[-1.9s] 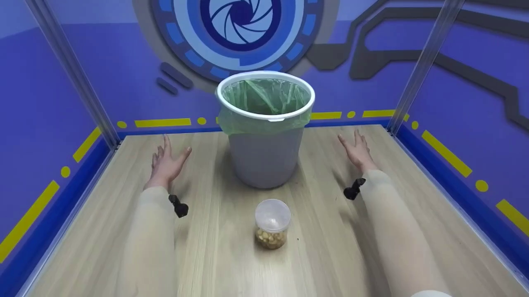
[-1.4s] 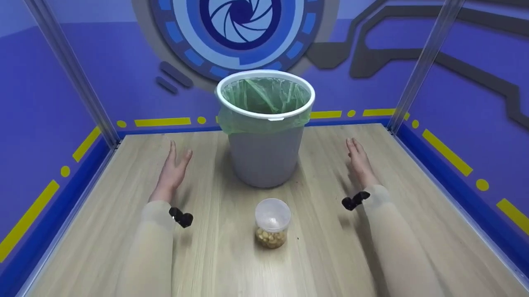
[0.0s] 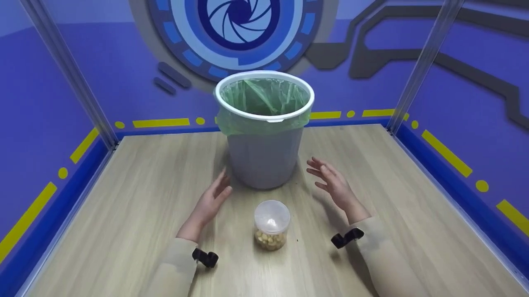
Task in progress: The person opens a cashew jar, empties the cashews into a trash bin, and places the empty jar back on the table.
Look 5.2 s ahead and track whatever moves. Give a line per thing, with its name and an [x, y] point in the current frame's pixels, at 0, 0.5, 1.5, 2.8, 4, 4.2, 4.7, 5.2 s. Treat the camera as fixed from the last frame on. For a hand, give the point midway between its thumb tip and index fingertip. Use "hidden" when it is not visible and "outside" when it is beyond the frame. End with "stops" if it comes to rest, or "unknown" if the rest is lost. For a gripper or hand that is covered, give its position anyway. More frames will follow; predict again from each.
clear plastic cashew jar: [270, 234] [270, 234] [270, 236] [262, 218] stops
translucent round jar lid: [272, 215] [272, 215] [271, 216] [271, 202] stops
left hand: [231, 181] [258, 201] [271, 223] [272, 210] [271, 210] [272, 211] [273, 211] [270, 207]
right hand: [319, 166] [297, 179] [276, 219] [275, 203] stops

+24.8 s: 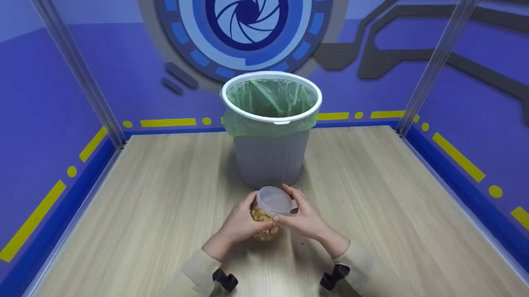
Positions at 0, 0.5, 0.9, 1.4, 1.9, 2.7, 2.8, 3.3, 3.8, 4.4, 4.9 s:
translucent round jar lid: [274, 200] [276, 201] [277, 201] [278, 200] [281, 198] [296, 189] [299, 188] [312, 183] [320, 185] [325, 189] [327, 193]
right hand: [281, 204] [279, 205] [280, 205] [282, 203] [285, 200] [301, 192] [303, 191] [317, 186] [324, 188] [330, 192] [332, 195]

